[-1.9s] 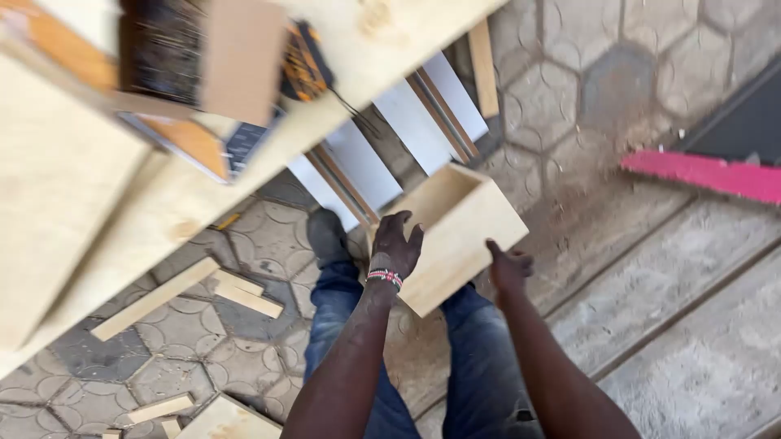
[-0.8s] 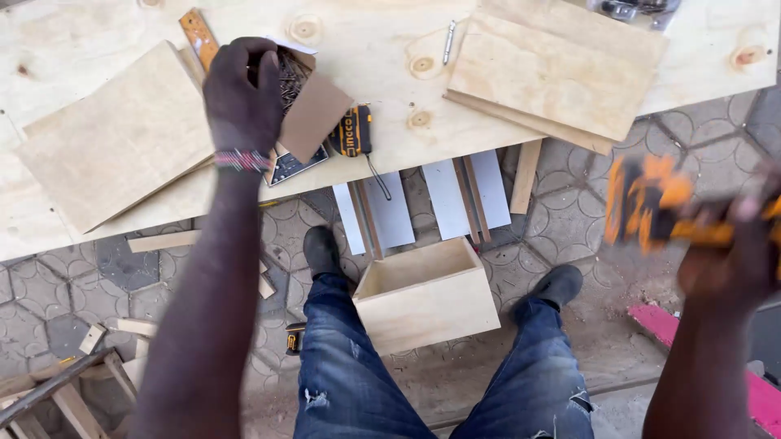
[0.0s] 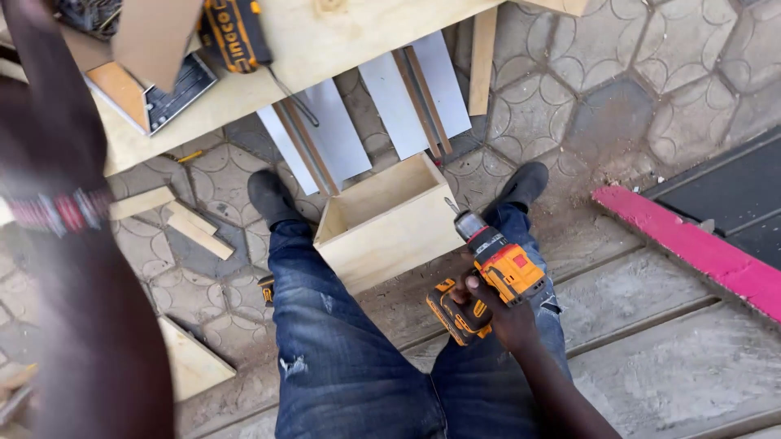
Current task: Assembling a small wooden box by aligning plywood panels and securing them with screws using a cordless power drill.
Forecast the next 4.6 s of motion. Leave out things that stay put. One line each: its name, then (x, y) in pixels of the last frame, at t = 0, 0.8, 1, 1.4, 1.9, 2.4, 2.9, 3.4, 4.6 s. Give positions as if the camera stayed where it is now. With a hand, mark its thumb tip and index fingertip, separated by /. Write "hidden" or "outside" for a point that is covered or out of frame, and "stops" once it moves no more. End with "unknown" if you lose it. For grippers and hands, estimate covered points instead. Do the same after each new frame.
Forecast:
orange cordless drill: (494, 268) (502, 269) (504, 269) (508, 268) (483, 276) (480, 265) (483, 256) (487, 253) (479, 257)
left hand: outside/(43, 109) (449, 203)/(456, 205) (456, 197)/(458, 209) (454, 197)/(455, 208) (458, 194)/(458, 209) (456, 205)/(464, 200) (457, 205)/(467, 199) (460, 206)/(470, 199) (440, 199)/(431, 180)
right hand: (470, 280)/(463, 256) (483, 279)/(471, 254) (483, 282)/(476, 259) (485, 279)/(480, 260) (457, 283)/(456, 290) (463, 267)/(470, 277) (467, 264)/(464, 269) (472, 259)/(473, 263) (464, 278)/(474, 275)

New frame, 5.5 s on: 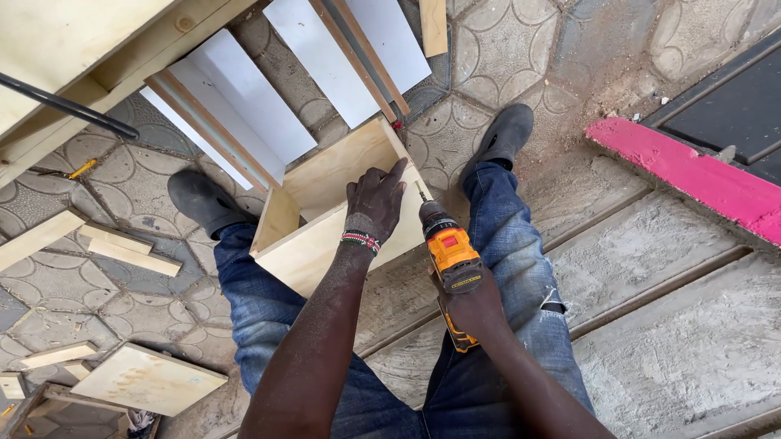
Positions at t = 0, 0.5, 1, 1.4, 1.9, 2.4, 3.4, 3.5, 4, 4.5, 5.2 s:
orange cordless drill: (451, 252) (455, 251) (455, 251) (455, 249) (454, 251) (451, 251) (448, 246) (448, 246) (448, 243) (444, 236) (440, 229)
right hand: (434, 283)/(449, 281) (435, 284)/(449, 280) (434, 283)/(448, 278) (431, 279)/(445, 273) (431, 282)/(444, 274) (429, 282)/(442, 273) (431, 276)/(443, 265) (431, 276)/(444, 265) (433, 277)/(443, 262) (434, 263)/(443, 255) (439, 256)/(445, 247)

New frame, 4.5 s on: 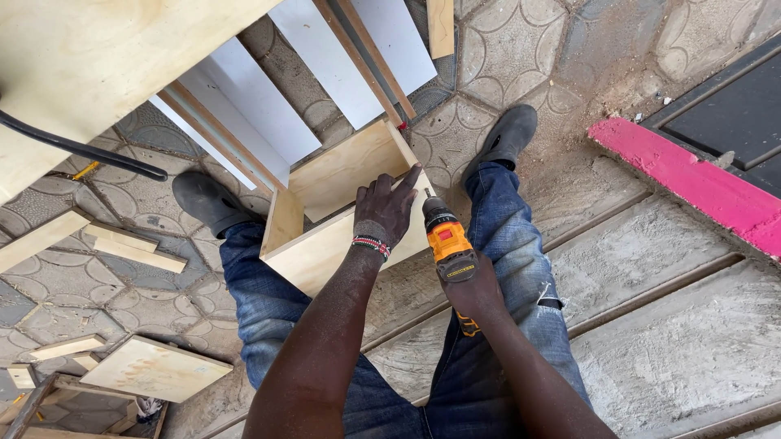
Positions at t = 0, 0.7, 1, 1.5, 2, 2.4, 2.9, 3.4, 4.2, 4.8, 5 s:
plywood box: (340, 210) (341, 211) (342, 211) (363, 213) (363, 213) (363, 213) (363, 213) (363, 213) (367, 214) (375, 205) (369, 210)
orange cordless drill: (448, 243) (444, 237) (446, 233) (587, 223) (627, 220) (537, 236) (384, 317) (341, 362) (354, 329) (355, 319) (352, 319)
left hand: (413, 193)/(420, 166) (415, 192)/(421, 165) (417, 190)/(420, 165) (473, 147)/(473, 147) (417, 180)/(423, 174) (462, 193)/(463, 195) (297, 275)/(303, 268) (294, 276)/(300, 270) (338, 255)/(341, 242) (344, 246)/(347, 232) (339, 252)/(343, 236)
right hand: (438, 270)/(446, 261) (444, 264)/(448, 254) (437, 262)/(451, 242) (549, 222)/(547, 208) (585, 213)/(575, 200) (495, 247)/(494, 226) (386, 340)/(369, 341) (319, 378)/(347, 389) (355, 356)/(363, 337) (366, 351)/(364, 335) (358, 346)/(363, 335)

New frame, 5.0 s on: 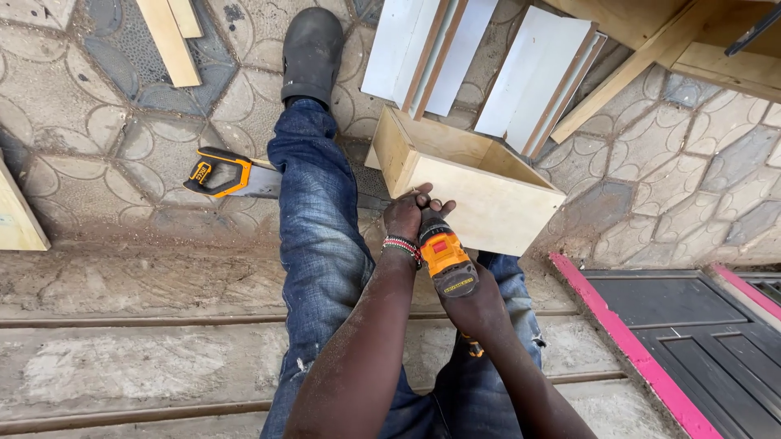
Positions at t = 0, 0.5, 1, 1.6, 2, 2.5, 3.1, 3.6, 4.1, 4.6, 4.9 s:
left hand: (417, 196)/(432, 186) (421, 198)/(433, 186) (419, 193)/(432, 201) (395, 181)/(388, 185) (398, 172)/(387, 183) (407, 169)/(385, 190) (401, 177)/(399, 152) (408, 179)/(416, 141) (417, 171)/(420, 141) stops
right hand: (436, 284)/(439, 277) (440, 282)/(444, 278) (439, 279)/(447, 267) (441, 278)/(447, 264) (439, 278)/(444, 268) (436, 275)/(439, 266) (448, 265)/(451, 261) (441, 272)/(443, 246) (444, 271)/(444, 261) stops

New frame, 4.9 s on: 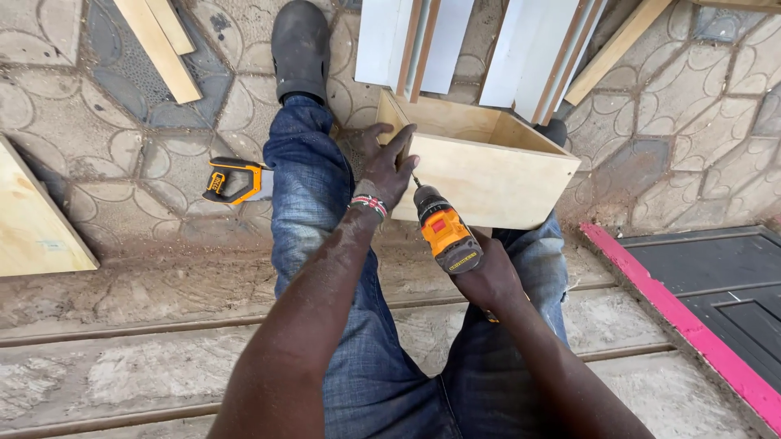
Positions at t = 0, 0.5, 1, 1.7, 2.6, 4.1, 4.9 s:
plywood box: (480, 162) (480, 165) (482, 165) (483, 160) (461, 152) (450, 168) (448, 166)
orange cordless drill: (447, 232) (446, 234) (446, 234) (467, 257) (517, 232) stops
left hand: (416, 156)/(412, 126) (413, 156)/(404, 128) (411, 156)/(406, 126) (421, 146)/(420, 130) (427, 148)/(406, 132) (415, 142)/(411, 143) (412, 135)/(410, 138)
right hand: (446, 256)/(447, 247) (447, 259)/(445, 236) (454, 262)/(451, 237) (472, 265)/(468, 240) (513, 167)/(511, 142) (416, 131)/(431, 148) (415, 135)/(413, 146)

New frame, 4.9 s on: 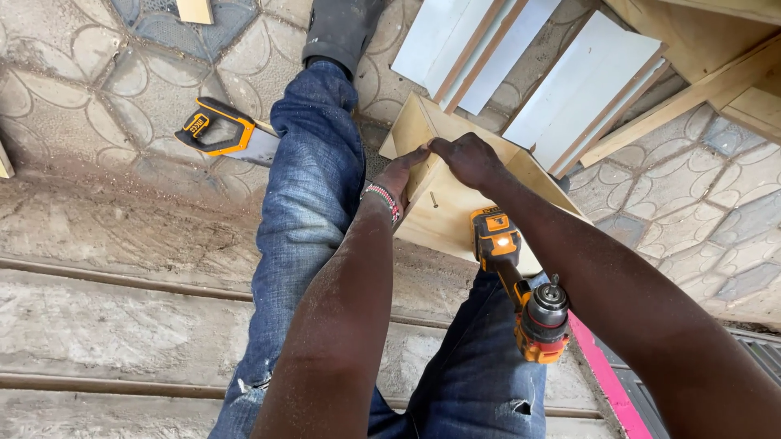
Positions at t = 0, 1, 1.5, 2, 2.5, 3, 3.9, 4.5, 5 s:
orange cordless drill: (522, 287) (522, 287) (522, 287) (522, 287) (522, 287) (522, 287) (545, 212) (542, 182) (536, 188)
left hand: (439, 148)/(431, 149) (426, 143)/(416, 148) (427, 144)/(417, 153) (441, 208)/(428, 164) (443, 194)/(428, 165) (446, 192)/(427, 163) (445, 191)/(428, 162) stops
right hand: (442, 149)/(434, 160) (434, 146)/(443, 166) (432, 150)/(442, 170) (434, 149)/(445, 169) (439, 140)/(445, 160) (497, 139)/(484, 139) (501, 221)/(519, 241) (511, 175)/(522, 207) (505, 183)/(517, 224)

